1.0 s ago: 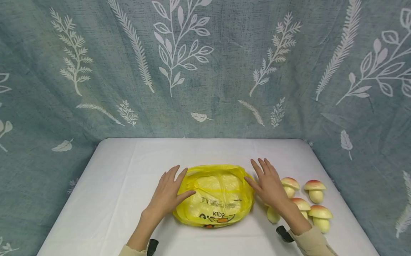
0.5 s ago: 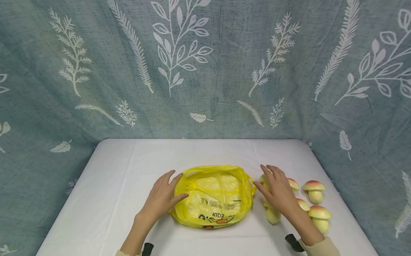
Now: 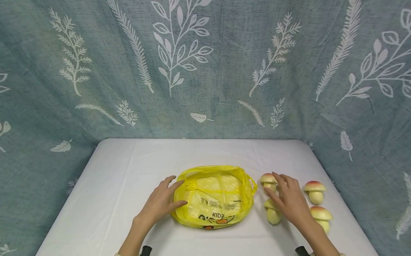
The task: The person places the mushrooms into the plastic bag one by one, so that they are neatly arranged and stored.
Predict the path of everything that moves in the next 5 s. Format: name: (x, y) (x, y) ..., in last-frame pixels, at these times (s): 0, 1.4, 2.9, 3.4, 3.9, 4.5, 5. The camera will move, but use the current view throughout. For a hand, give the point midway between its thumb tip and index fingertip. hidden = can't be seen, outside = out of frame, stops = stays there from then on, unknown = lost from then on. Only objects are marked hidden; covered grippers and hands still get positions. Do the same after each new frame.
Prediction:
red-capped toy mushroom: (273, 212) (273, 212) (273, 209) (274, 209) (274, 209) (275, 208) (272, 202)
right hand: (271, 180) (281, 197) (277, 205) (277, 205) (277, 205) (278, 203) (276, 199)

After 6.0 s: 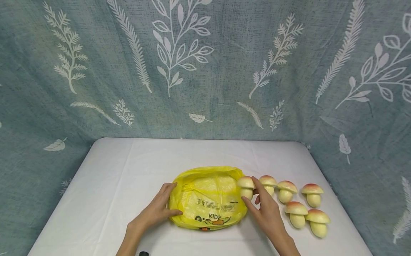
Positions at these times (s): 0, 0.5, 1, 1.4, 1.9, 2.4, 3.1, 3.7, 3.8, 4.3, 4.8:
red-capped toy mushroom: (247, 187) (232, 182) (226, 181) (225, 180) (225, 181) (226, 181) (227, 181) stops
right hand: (250, 185) (236, 180) (231, 178) (229, 178) (230, 178) (231, 178) (232, 178) (233, 176) (234, 176) (240, 177) (264, 180)

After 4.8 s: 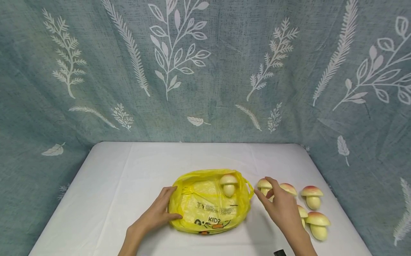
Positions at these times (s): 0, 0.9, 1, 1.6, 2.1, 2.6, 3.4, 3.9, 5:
red-capped toy mushroom: (301, 215) (301, 215) (301, 215) (301, 215) (295, 216) (294, 216) (288, 211) (279, 205) (249, 192)
right hand: (262, 182) (298, 200) (299, 202) (300, 212) (298, 214) (298, 214) (293, 208) (283, 203) (254, 191)

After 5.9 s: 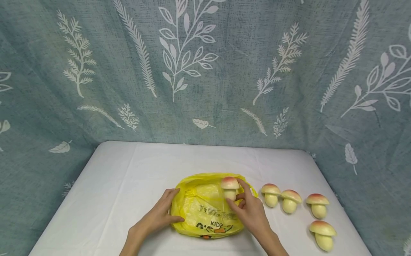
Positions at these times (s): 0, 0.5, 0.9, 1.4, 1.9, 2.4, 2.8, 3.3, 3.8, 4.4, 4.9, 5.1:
red-capped toy mushroom: (231, 188) (219, 189) (215, 189) (213, 189) stops
right hand: (236, 187) (225, 186) (221, 186) (219, 185) (219, 185) (219, 186) (220, 185) (223, 184) (235, 180) (259, 179) (275, 184) (277, 188)

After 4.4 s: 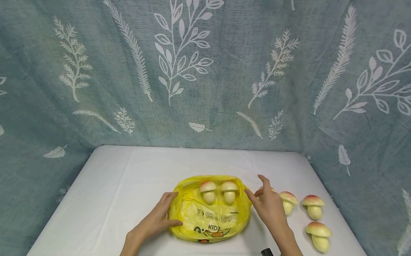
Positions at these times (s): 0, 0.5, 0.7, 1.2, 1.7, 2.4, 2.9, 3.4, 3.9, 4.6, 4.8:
red-capped toy mushroom: (267, 197) (267, 197) (267, 197) (267, 196) (267, 195) (267, 194) (262, 186) (246, 184) (221, 185) (195, 191) (193, 192)
right hand: (255, 181) (271, 186) (272, 189) (272, 192) (271, 192) (271, 191) (266, 183) (250, 181) (226, 182) (201, 188) (199, 188)

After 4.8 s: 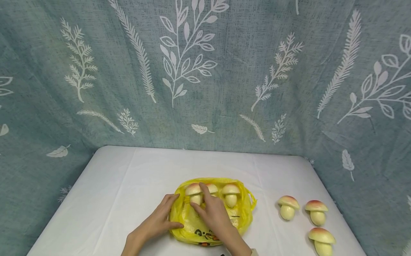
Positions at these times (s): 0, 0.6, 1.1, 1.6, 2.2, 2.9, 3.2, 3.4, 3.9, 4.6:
right hand: (201, 190) (197, 191) (196, 191) (195, 190) (195, 190) (210, 184) (227, 181) (238, 180) (267, 182) (293, 196)

